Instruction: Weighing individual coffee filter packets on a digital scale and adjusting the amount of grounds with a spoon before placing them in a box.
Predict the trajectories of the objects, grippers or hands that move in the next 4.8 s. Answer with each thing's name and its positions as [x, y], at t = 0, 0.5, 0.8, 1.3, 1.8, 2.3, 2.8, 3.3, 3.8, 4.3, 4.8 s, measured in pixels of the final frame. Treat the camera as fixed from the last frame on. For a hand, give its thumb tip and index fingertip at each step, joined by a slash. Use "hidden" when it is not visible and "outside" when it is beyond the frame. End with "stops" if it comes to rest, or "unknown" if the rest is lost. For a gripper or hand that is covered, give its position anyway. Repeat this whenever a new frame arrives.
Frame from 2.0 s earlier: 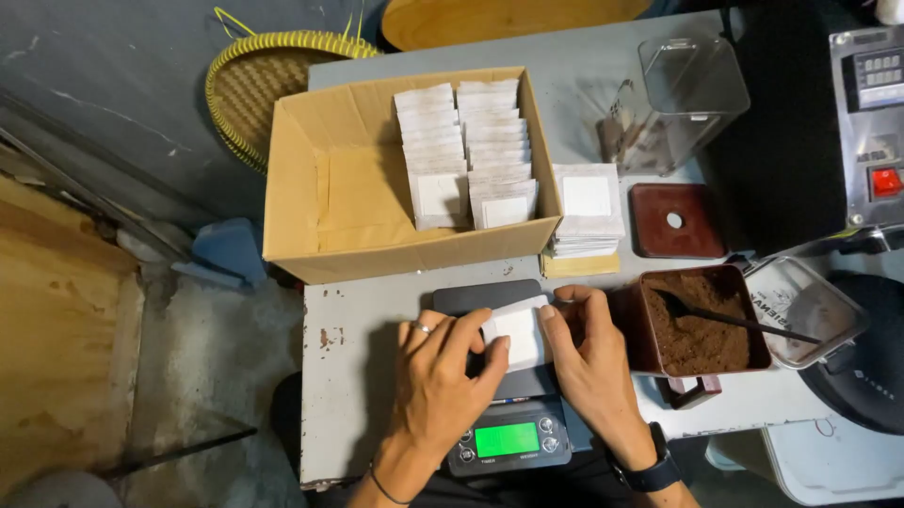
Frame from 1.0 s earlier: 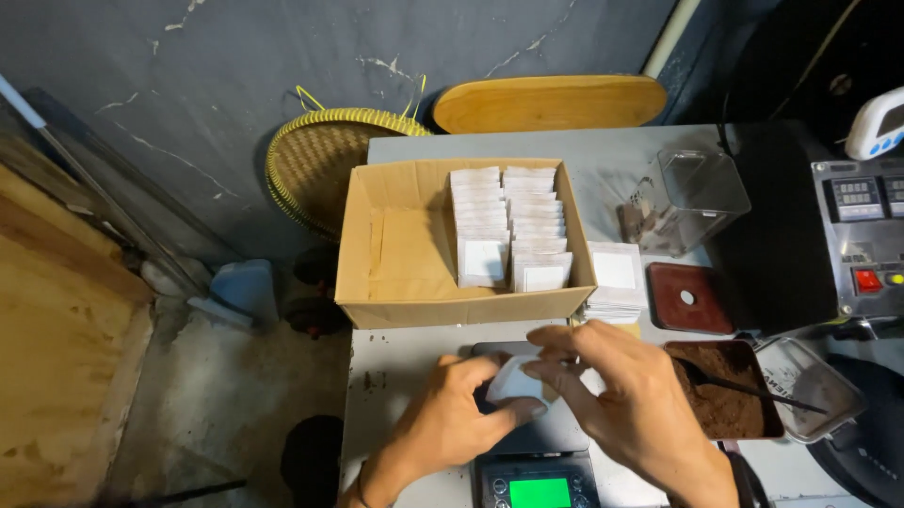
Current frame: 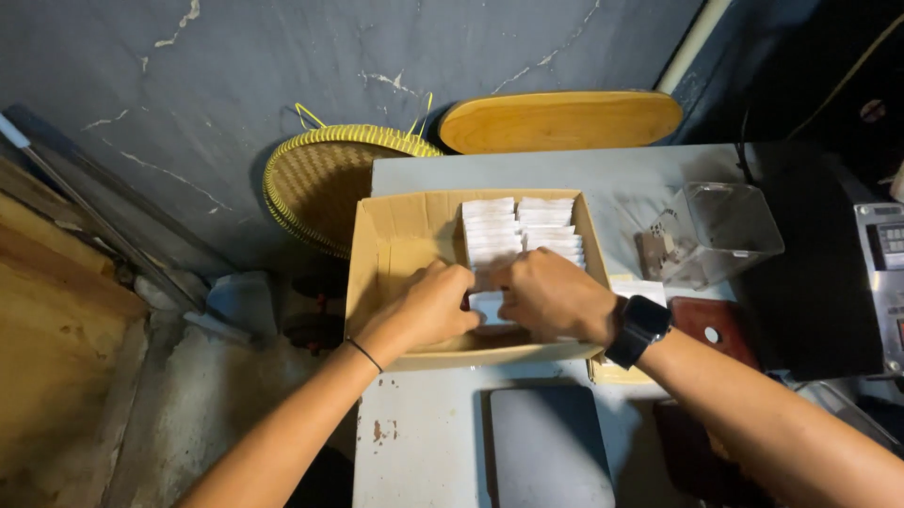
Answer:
white coffee filter packet: [487, 306] [484, 310] [492, 303] [497, 305] stops
white coffee filter packet: [638, 309] [638, 309] [638, 309] [638, 309] [638, 309] [638, 309] [638, 309] [636, 310] [664, 371] [584, 414] [576, 419]
left hand: [475, 328]/[467, 312] [473, 328]/[457, 315] [473, 320]/[460, 311] [463, 297]/[455, 286] [504, 303]/[513, 290] [626, 352]/[625, 343] [630, 347]/[615, 343] [594, 332]/[608, 351] [663, 383]/[663, 382] [550, 425]/[556, 433] [574, 441]/[574, 454]
right hand: [503, 316]/[510, 305] [504, 312]/[510, 302] [513, 305]/[516, 285] [511, 277]/[516, 264] [544, 292]/[550, 299] [661, 368]/[649, 360] [614, 437]/[604, 419] [616, 435]/[609, 419] [678, 412]/[633, 383] [603, 421]/[607, 440] [593, 473]/[593, 434]

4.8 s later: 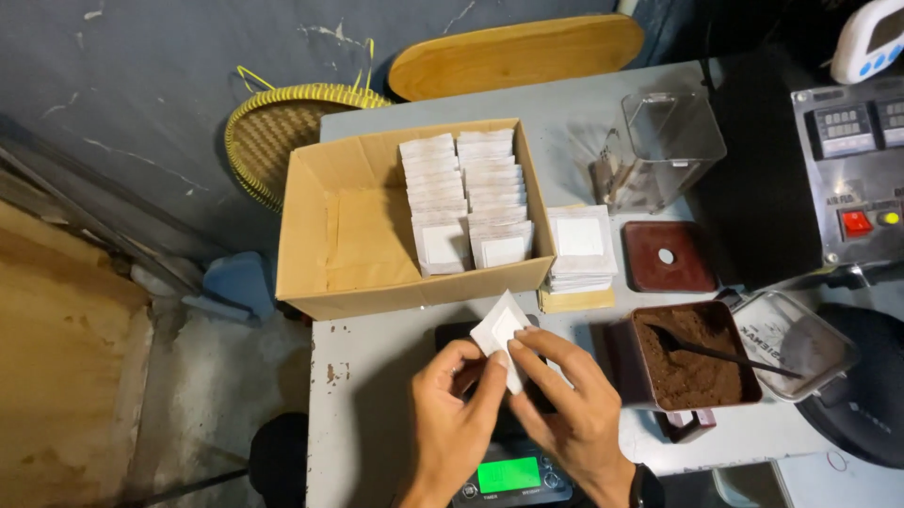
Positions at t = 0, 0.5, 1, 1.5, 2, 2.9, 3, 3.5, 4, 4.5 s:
white coffee filter packet: [503, 336] [517, 350] [515, 350] [514, 345] [533, 343] [518, 357] [519, 355] [555, 352] [587, 353] [605, 352]
black spoon: [716, 353] [716, 353] [716, 353] [716, 353] [716, 353] [716, 353] [716, 353] [716, 353] [781, 361] [737, 376]
left hand: [501, 357]/[501, 370] [527, 368]/[526, 370] [526, 365]/[522, 368] [525, 367]/[522, 375] [529, 370]/[523, 376] [541, 368]/[530, 323] [544, 371]/[532, 321] [562, 377]/[564, 328] [598, 391]/[590, 326] [622, 390]/[614, 325]
right hand: [516, 384]/[515, 347] [541, 370]/[525, 358] [540, 369]/[523, 358] [541, 368]/[540, 358] [546, 369]/[543, 357] [543, 385]/[565, 353] [544, 380]/[557, 353] [762, 362]/[833, 338] [827, 390]/[814, 379] [766, 371]/[742, 374]

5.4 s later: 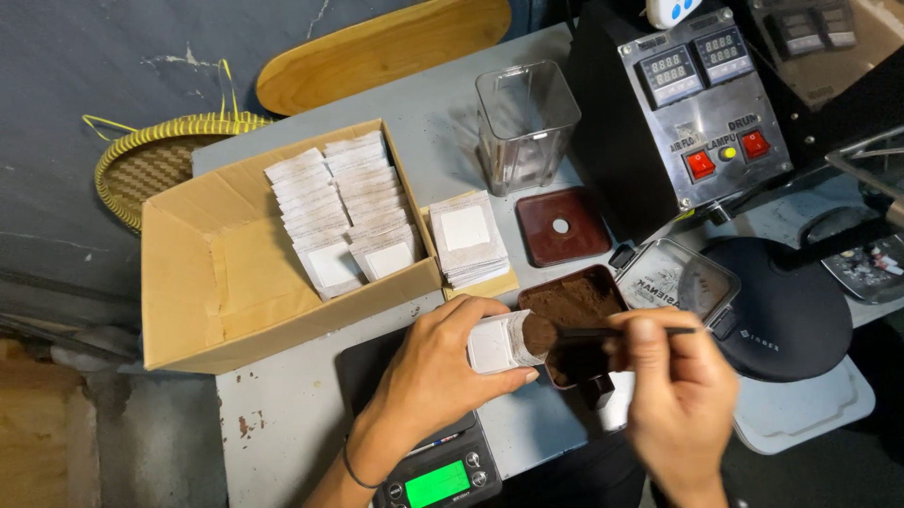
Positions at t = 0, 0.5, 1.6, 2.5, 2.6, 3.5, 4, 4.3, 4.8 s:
white coffee filter packet: [504, 343] [496, 339] [500, 334] [500, 340] [498, 341] [496, 340] [491, 343] [490, 342] [466, 347]
black spoon: [600, 333] [600, 343] [647, 315] [559, 370] [596, 349] [626, 337] [581, 353] [614, 320] [607, 319]
left hand: [527, 375]/[506, 317] [522, 370]/[499, 315] [524, 367]/[499, 310] [524, 365]/[503, 319] [521, 367]/[500, 320] [520, 370]/[496, 319] [516, 368]/[489, 319] [517, 367]/[484, 320] [502, 369]/[464, 327]
right hand: [643, 319]/[619, 324] [660, 359]/[633, 350] [703, 298]/[675, 310] [583, 404]/[562, 386] [664, 380]/[643, 365] [685, 329]/[659, 336] [645, 392]/[623, 375] [632, 317]/[622, 319] [679, 308]/[738, 296]

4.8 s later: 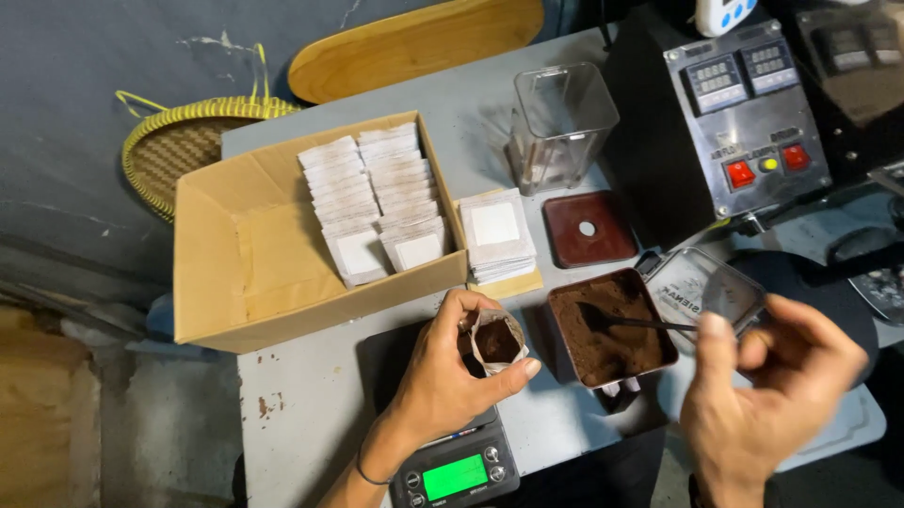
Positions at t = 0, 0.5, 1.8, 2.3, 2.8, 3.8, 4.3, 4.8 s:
white coffee filter packet: [496, 341] [457, 366] [424, 370] [426, 370] [426, 370] [481, 342] [523, 344] [534, 341]
black spoon: [643, 323] [643, 323] [643, 323] [643, 323] [643, 323] [643, 323] [644, 326] [656, 364]
left hand: [532, 365]/[495, 321] [469, 386]/[442, 331] [389, 366]/[371, 349] [340, 380]/[339, 371] [348, 381]/[341, 370] [510, 371]/[478, 305] [544, 370]/[534, 308] [550, 361]/[539, 305]
right hand: [716, 314]/[778, 306] [434, 405]/[467, 322] [449, 362]/[470, 372] [491, 338]/[488, 324] [492, 338]/[490, 325] [504, 359]/[532, 317] [666, 325]/[656, 318] [758, 431]/[722, 399]

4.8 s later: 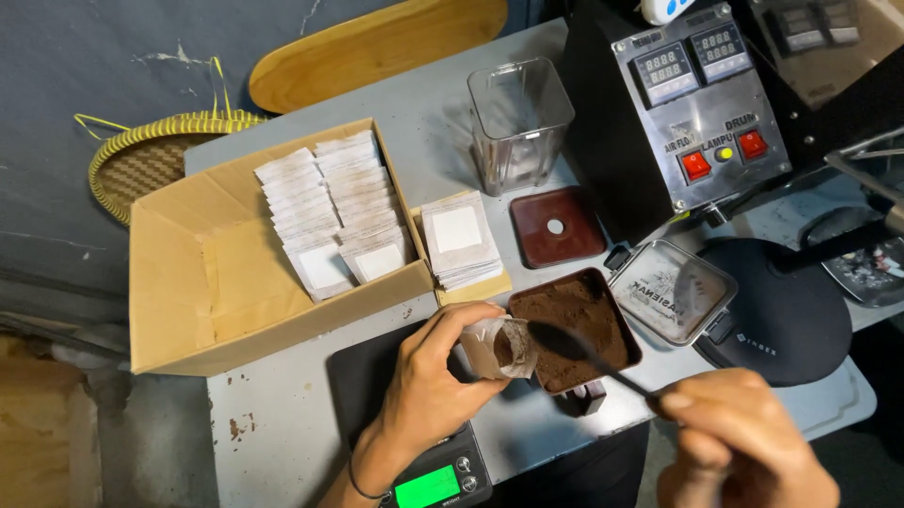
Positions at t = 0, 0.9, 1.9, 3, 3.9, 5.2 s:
white coffee filter packet: [497, 349] [497, 347] [490, 349] [490, 342] [446, 370] [400, 379]
black spoon: [610, 371] [604, 347] [570, 379] [600, 327] stops
left hand: [514, 369]/[499, 312] [514, 369]/[499, 314] [492, 369]/[490, 315] [499, 368]/[488, 312] [441, 403]/[428, 338] [345, 420]/[338, 399]
right hand: [708, 440]/[678, 404] [676, 341]/[656, 343] [623, 440]/[607, 413] [648, 353]/[637, 343] [440, 422]/[489, 317] [430, 358]/[439, 345]

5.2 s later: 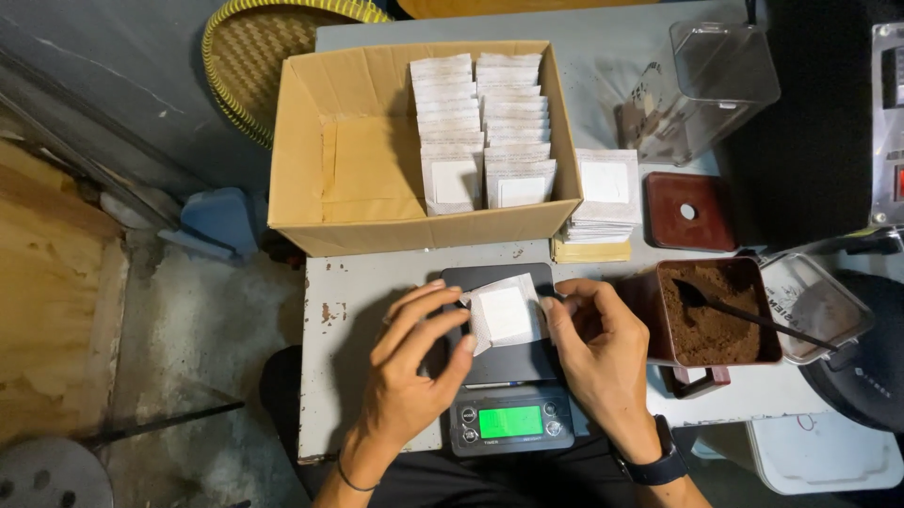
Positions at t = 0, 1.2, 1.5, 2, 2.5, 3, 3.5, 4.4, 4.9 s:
white coffee filter packet: [503, 313] [503, 313] [552, 325] [603, 315] [641, 311] [644, 308] [650, 310] [624, 300] [631, 308]
black spoon: [746, 316] [746, 316] [746, 316] [746, 316] [756, 319] [772, 359] [722, 328] [731, 331] [731, 358]
left hand: [469, 334]/[467, 313] [496, 315]/[493, 291] [540, 329]/[534, 294] [603, 357]/[615, 278] [660, 344]/[659, 280] [646, 329]/[665, 276] [640, 324]/[664, 274] [632, 332]/[634, 272] [631, 327]/[642, 274]
right hand: [548, 302]/[558, 293] [574, 300]/[574, 288] [576, 307]/[584, 282] [640, 328]/[681, 289] [786, 331]/[779, 319] [891, 433]/[845, 402] [783, 336]/[750, 332] [759, 369]/[752, 351] [819, 426]/[781, 394]

